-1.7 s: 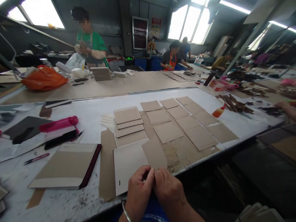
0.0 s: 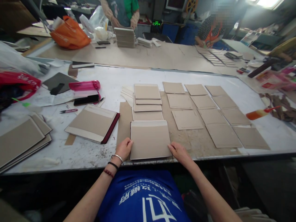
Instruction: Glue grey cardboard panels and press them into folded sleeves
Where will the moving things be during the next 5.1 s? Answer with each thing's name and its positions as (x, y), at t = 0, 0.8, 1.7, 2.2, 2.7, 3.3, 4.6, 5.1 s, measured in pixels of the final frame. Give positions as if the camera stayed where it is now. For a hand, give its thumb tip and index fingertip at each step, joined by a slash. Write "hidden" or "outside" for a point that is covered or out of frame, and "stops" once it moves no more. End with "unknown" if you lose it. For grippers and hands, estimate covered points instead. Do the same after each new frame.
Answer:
left hand: (132, 141)/(131, 146) (132, 141)/(131, 146) (132, 141)/(131, 146) (132, 141)/(132, 145) (132, 141)/(132, 145) (132, 142)/(132, 145) (139, 146)/(149, 143) (142, 148)/(149, 143)
right hand: (169, 146)/(172, 151) (168, 146)/(169, 149) (168, 146)/(169, 148) (168, 145)/(169, 149) (168, 146)/(169, 148) (168, 146)/(169, 148) (168, 143)/(171, 145) (148, 145)/(148, 132)

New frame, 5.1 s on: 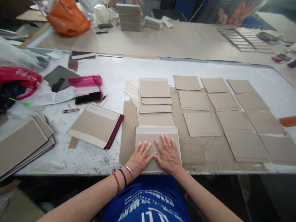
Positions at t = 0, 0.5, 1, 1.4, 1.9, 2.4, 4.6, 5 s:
grey cardboard panel: (158, 152) (157, 150) (157, 149) (155, 149) (118, 95) (122, 88) stops
light grey folded sleeve: (158, 149) (157, 148) (158, 149) (155, 148) (118, 93) (122, 87) stops
grey cardboard panel: (202, 124) (202, 124) (202, 124) (202, 124) (202, 124) (202, 124) hidden (173, 148)
left hand: (148, 159)/(156, 153) (137, 154)/(135, 144) (141, 159)/(134, 149) (133, 158)/(133, 149) (104, 98)/(105, 94) (114, 92)/(109, 87) unknown
right hand: (155, 156)/(155, 141) (177, 149)/(180, 143) (179, 152)/(180, 143) (181, 150)/(181, 139) (183, 164)/(181, 158) (188, 173)/(187, 167) unknown

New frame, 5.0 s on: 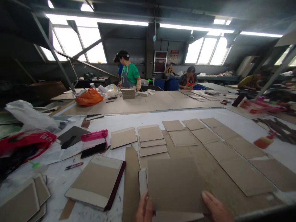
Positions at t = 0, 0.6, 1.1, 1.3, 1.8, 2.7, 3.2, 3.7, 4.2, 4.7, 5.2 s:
grey cardboard panel: (175, 185) (139, 194) (141, 206) (159, 202) (164, 198) stops
light grey folded sleeve: (143, 184) (169, 193) (166, 189) (165, 190) (162, 193) stops
right hand: (202, 190)/(195, 192) (187, 182)/(183, 178) (180, 184)/(178, 181) (183, 191)/(183, 200) (184, 193)/(188, 199) (183, 197)/(186, 196) stops

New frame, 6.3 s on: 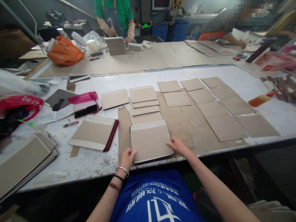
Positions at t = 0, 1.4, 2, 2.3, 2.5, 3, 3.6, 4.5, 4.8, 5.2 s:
left hand: (136, 151)/(133, 156) (136, 151)/(133, 156) (136, 151)/(133, 156) (137, 152)/(133, 156) (137, 152)/(134, 156) (137, 152)/(133, 156) (136, 152)/(133, 156) (132, 156)/(144, 147) (132, 156)/(144, 148) (149, 141)/(148, 132)
right hand: (168, 143)/(171, 143) (168, 143)/(170, 143) (168, 143)/(171, 143) (168, 143)/(171, 143) (168, 143)/(170, 143) (168, 143)/(170, 142) (168, 143)/(170, 143) (168, 142)/(172, 141) (153, 140)/(155, 129) (153, 141)/(153, 130)

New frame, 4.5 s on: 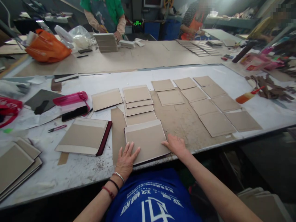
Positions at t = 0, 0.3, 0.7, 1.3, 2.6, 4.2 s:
grey cardboard panel: (147, 143) (145, 146) (146, 145) (145, 145) (146, 143) (105, 115)
light grey folded sleeve: (146, 141) (146, 141) (146, 141) (145, 141) (143, 141) (104, 113)
left hand: (127, 157)/(140, 148) (127, 158)/(139, 149) (144, 141)/(142, 132) (136, 141)/(131, 133) (123, 153)/(124, 149) (89, 117)/(89, 113)
right hand: (163, 142)/(167, 139) (149, 140)/(150, 128) (148, 141)/(147, 130) (158, 134)/(159, 127) (166, 137)/(165, 130) (136, 126)/(136, 131)

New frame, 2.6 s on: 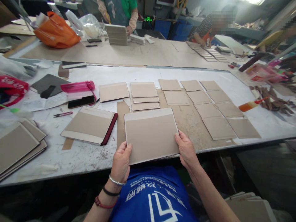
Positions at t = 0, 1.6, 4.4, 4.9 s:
grey cardboard panel: (152, 138) (113, 108) (115, 95) (115, 95)
light grey folded sleeve: (152, 135) (112, 105) (114, 94) (114, 94)
left hand: (134, 144)/(133, 140) (98, 106)/(98, 103) unknown
right hand: (175, 133)/(173, 127) (144, 120)/(143, 125) (171, 100)/(177, 97) (174, 100)/(173, 101)

